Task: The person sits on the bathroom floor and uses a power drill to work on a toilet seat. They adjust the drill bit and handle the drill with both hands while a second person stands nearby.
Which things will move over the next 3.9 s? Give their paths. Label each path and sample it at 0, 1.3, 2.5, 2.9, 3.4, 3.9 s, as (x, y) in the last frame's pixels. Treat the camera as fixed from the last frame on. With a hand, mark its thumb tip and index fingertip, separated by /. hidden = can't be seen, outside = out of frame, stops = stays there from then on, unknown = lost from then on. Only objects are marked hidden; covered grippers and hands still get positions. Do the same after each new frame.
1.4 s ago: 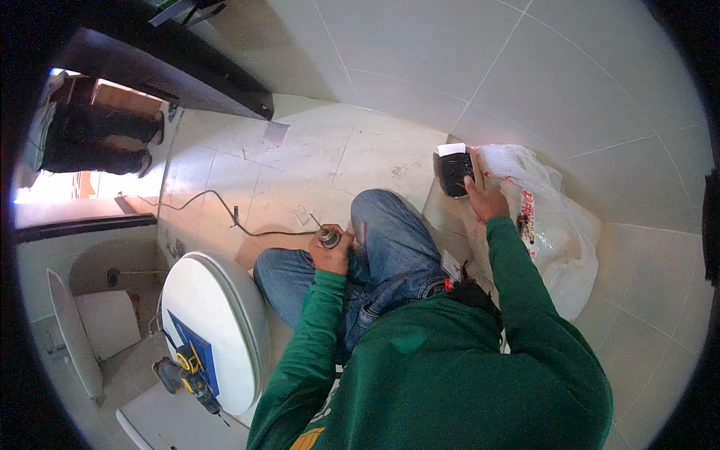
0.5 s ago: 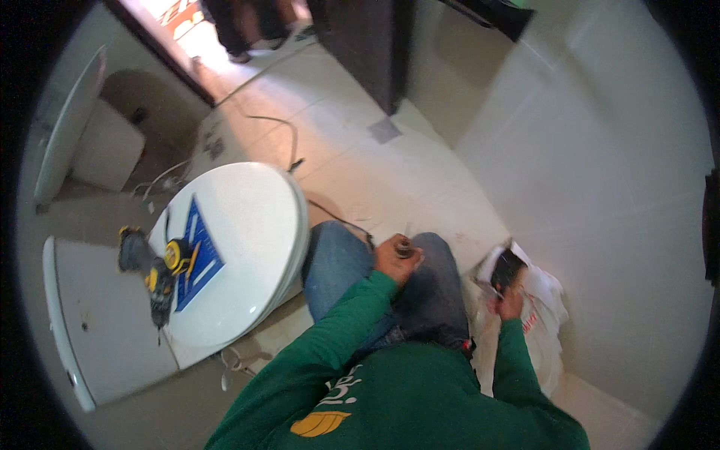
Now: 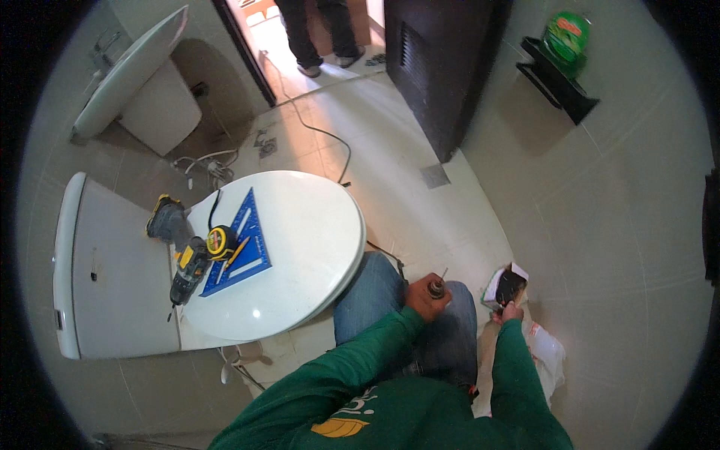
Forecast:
teal corded power drill: (435, 290) (491, 181) outside (248, 17) outside (271, 0)
left hand: (449, 292)/(442, 289) (468, 32)/(454, 41) outside/(195, 3) (218, 11)/(235, 33) outside/(265, 15) outside/(255, 9)
right hand: (511, 301)/(504, 306) (517, 285)/(530, 246) outside outside outside outside

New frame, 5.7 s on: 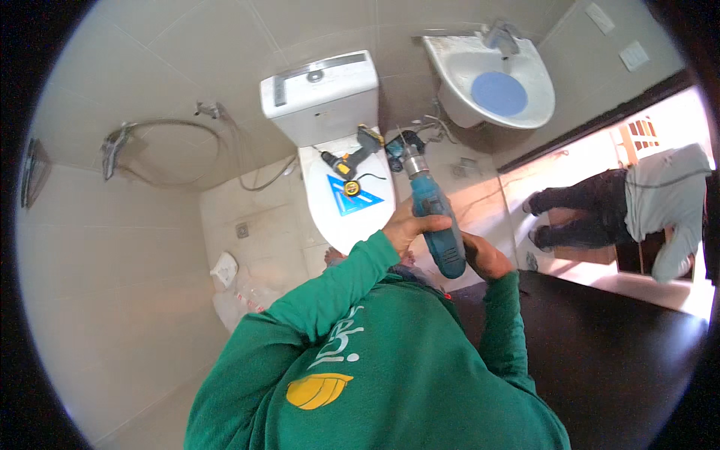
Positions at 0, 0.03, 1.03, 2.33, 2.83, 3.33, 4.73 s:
teal corded power drill: (434, 216) (437, 221) (454, 228) (485, 236) (474, 236) (466, 248) hidden
left hand: (445, 224)/(442, 199) (444, 225)/(442, 198) (428, 233)/(429, 195) (365, 228)/(363, 225) (334, 219)/(337, 218) (338, 257)/(340, 253) (336, 223)/(338, 218)
right hand: (459, 239)/(443, 231) (456, 237)/(440, 231) (441, 258)/(447, 217) (471, 240)/(496, 237) (458, 244)/(486, 239) (459, 244)/(472, 246) unknown

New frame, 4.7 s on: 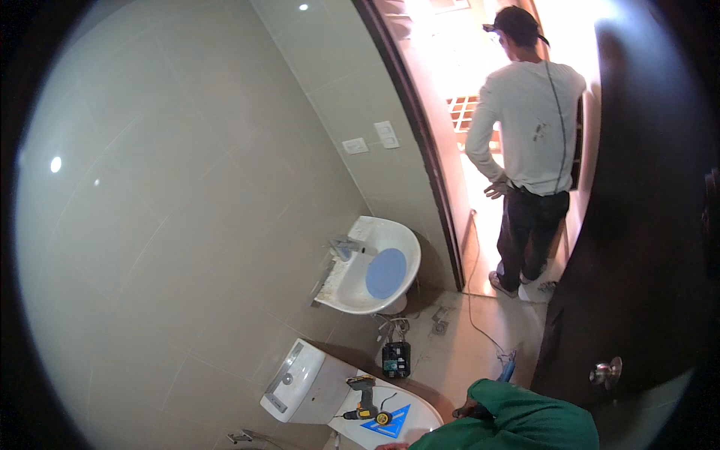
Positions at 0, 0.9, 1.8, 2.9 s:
left hand: (394, 443)/(393, 439) outside outside (410, 442)/(411, 435)

